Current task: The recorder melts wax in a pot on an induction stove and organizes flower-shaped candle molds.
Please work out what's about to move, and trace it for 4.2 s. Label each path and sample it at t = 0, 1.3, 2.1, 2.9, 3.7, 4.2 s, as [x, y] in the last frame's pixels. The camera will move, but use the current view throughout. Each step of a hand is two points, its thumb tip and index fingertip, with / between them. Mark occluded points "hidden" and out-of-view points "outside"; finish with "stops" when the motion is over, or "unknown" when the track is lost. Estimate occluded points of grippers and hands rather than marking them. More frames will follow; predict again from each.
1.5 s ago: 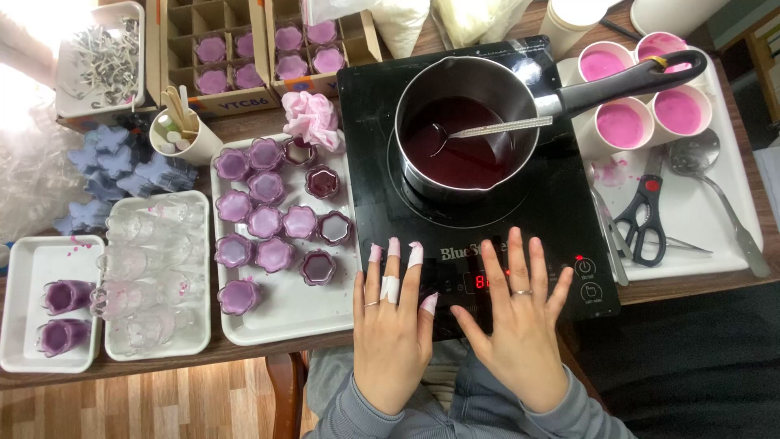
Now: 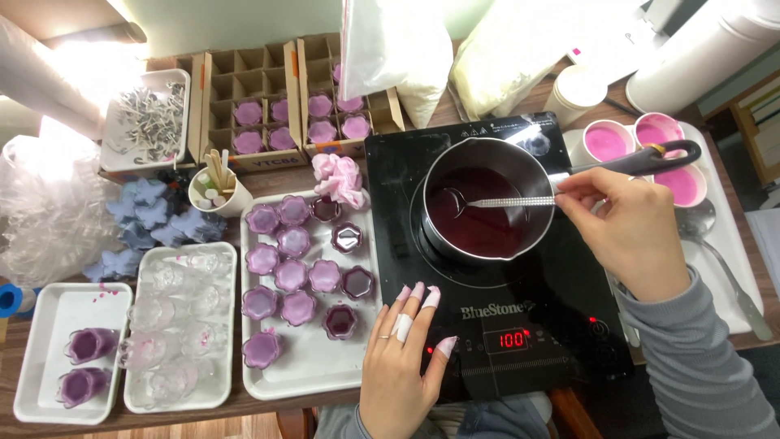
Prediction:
metal spoon: [500, 202] [485, 202] [497, 249] [512, 248] [513, 231] [460, 244]
left hand: [449, 340]/[430, 293] [447, 332]/[430, 287] [444, 329]/[433, 290] [468, 351]/[461, 314] [456, 350]/[450, 313] [447, 349]/[439, 311]
right hand: [559, 198]/[562, 182] [517, 216]/[504, 206] [529, 237]/[519, 237] [542, 240]/[539, 244] [532, 245]/[533, 243] [486, 247]/[477, 239]

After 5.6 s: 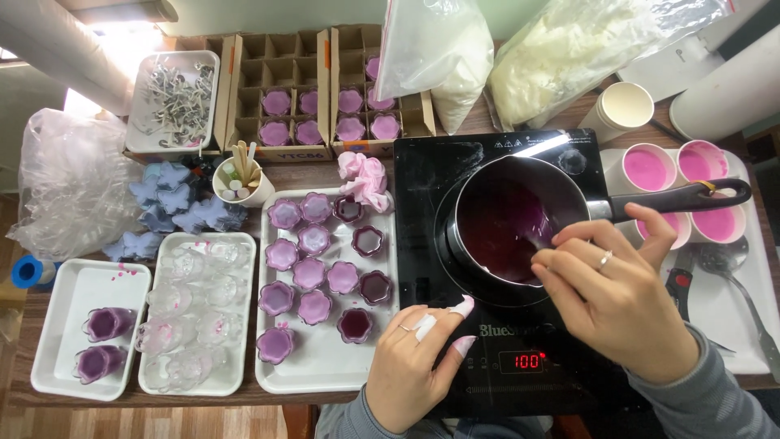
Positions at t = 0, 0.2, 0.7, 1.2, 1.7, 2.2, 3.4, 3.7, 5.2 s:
metal spoon: [535, 243] [510, 262] [498, 244] [480, 250] [502, 263] [523, 239] [502, 235] [498, 238] [511, 250]
left hand: [469, 340]/[466, 302] [475, 340]/[473, 302] [478, 336]/[476, 309] [474, 339]/[468, 312] [464, 338]/[458, 309] [465, 339]/[461, 311] [459, 343]/[452, 313] [451, 346]/[442, 317] [322, 326]/[295, 274]
right hand: [535, 268]/[541, 265] [520, 288]/[522, 281] [508, 292]/[505, 269] [481, 290]/[477, 271] [483, 307]/[487, 292] [500, 275]/[507, 264] [491, 288]/[494, 273] [491, 298]/[494, 275] [351, 300]/[332, 263]

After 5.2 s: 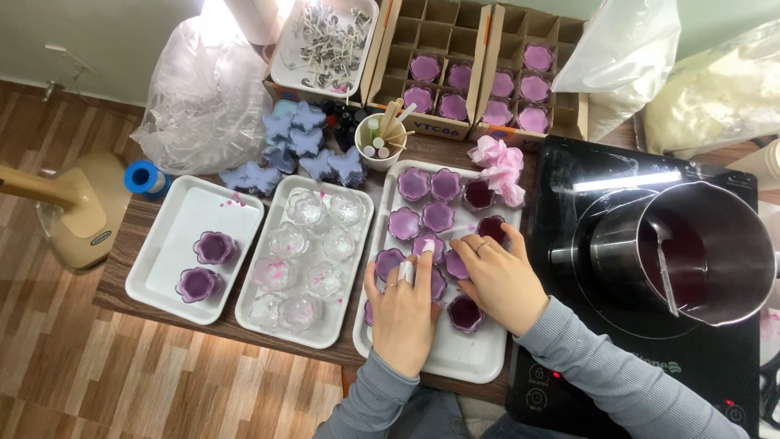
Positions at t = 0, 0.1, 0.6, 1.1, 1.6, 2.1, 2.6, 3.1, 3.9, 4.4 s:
light purple flower candle mold: [457, 262] [456, 263] [466, 261] [479, 200] [436, 131] [419, 48] [401, 48] [394, 54] [391, 67] hidden
light purple flower candle mold: [434, 284] [433, 285] [437, 285] [427, 238] [395, 160] [385, 65] [390, 82] [387, 91] hidden hidden
left hand: [432, 303]/[425, 245] [436, 303]/[429, 245] [442, 308]/[430, 242] [441, 257]/[409, 184] [411, 190]/[380, 94] [399, 93]/[370, 1] [398, 102]/[378, 36] [387, 113]/[377, 52] [384, 87]/[384, 84] [387, 111]/[388, 71]
right hand: [462, 284]/[454, 243] [461, 284]/[455, 244] [465, 280]/[465, 241] [473, 224]/[481, 178] [431, 159]/[438, 114] [414, 72]/[423, 36] [400, 76]/[402, 41] [399, 83]/[389, 52] [398, 90]/[388, 72] [412, 77]/[395, 67]

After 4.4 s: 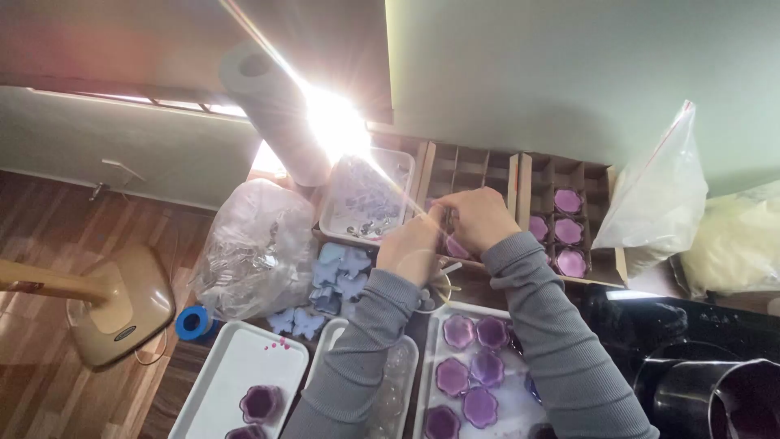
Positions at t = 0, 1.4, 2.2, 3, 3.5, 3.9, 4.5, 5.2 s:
light purple flower candle mold: [452, 376] hidden [465, 333] hidden hidden hidden [442, 190] [442, 190]
light purple flower candle mold: [480, 406] [475, 402] [512, 366] [472, 184] [464, 187] [464, 192] [471, 197] [471, 197]
left hand: [434, 252]/[435, 216] [454, 389]/[450, 331] [470, 357]/[461, 306] [439, 170]/[437, 168] [438, 181]/[438, 173] [433, 177]/[434, 178] [452, 222]/[459, 213] [456, 366]/[455, 342]
right hand: [454, 214]/[438, 203] [491, 420]/[463, 370] [510, 381]/[502, 336] [473, 190]/[475, 173] [461, 202]/[470, 178] [472, 200]/[470, 180] [477, 237]/[473, 220] [479, 385]/[489, 349]

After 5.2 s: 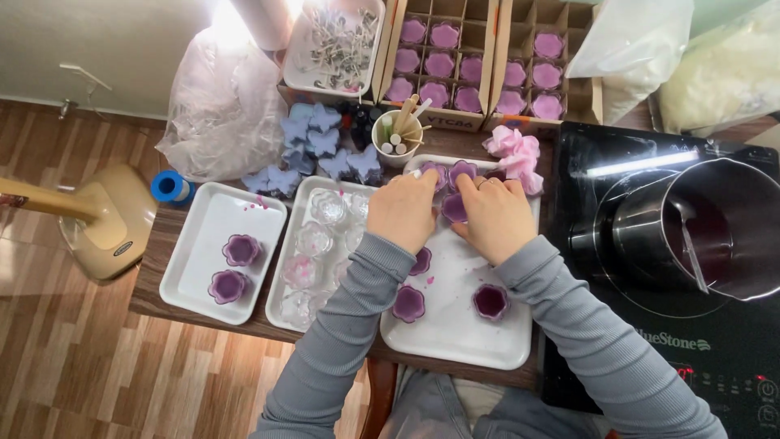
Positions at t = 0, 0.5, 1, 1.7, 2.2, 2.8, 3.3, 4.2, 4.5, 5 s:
light purple flower candle mold: [455, 209] [453, 209] [457, 210] [483, 99] [474, 32] [467, 53] hidden hidden hidden hidden
light purple flower candle mold: [419, 260] [427, 264] [430, 242] [456, 100] [448, 25] [448, 30] [474, 11] [482, 18] stops
left hand: [433, 210]/[430, 186] [425, 268]/[417, 230] [425, 261]/[417, 232] [453, 123]/[433, 92] [436, 25]/[431, 6] [436, 34]/[432, 17] [462, 20]/[458, 4] [469, 12]/[466, 8] [472, 16]/[467, 19] [466, 10]/[464, 12]
right hand: [457, 228]/[464, 191] [450, 222]/[466, 187] [451, 221]/[468, 199] [471, 115]/[489, 95] [464, 48]/[483, 24] [487, 46]/[478, 43] [496, 59]/[484, 42] [487, 45]/[485, 49] [491, 35]/[491, 46] [484, 38]/[481, 48]

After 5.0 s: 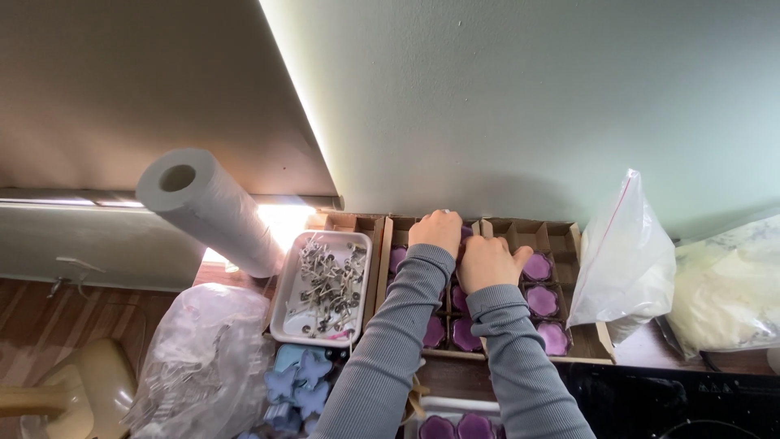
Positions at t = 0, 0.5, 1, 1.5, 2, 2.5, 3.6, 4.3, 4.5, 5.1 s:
light purple flower candle mold: [466, 233] [465, 258] stops
left hand: [450, 227]/[449, 227] [443, 288]/[454, 282] outside/[464, 427] outside outside outside outside/[413, 422] outside/[402, 419] outside/[401, 416] outside/[402, 422]
right hand: [470, 255]/[468, 261] [479, 303]/[470, 285] outside outside outside outside outside outside outside outside

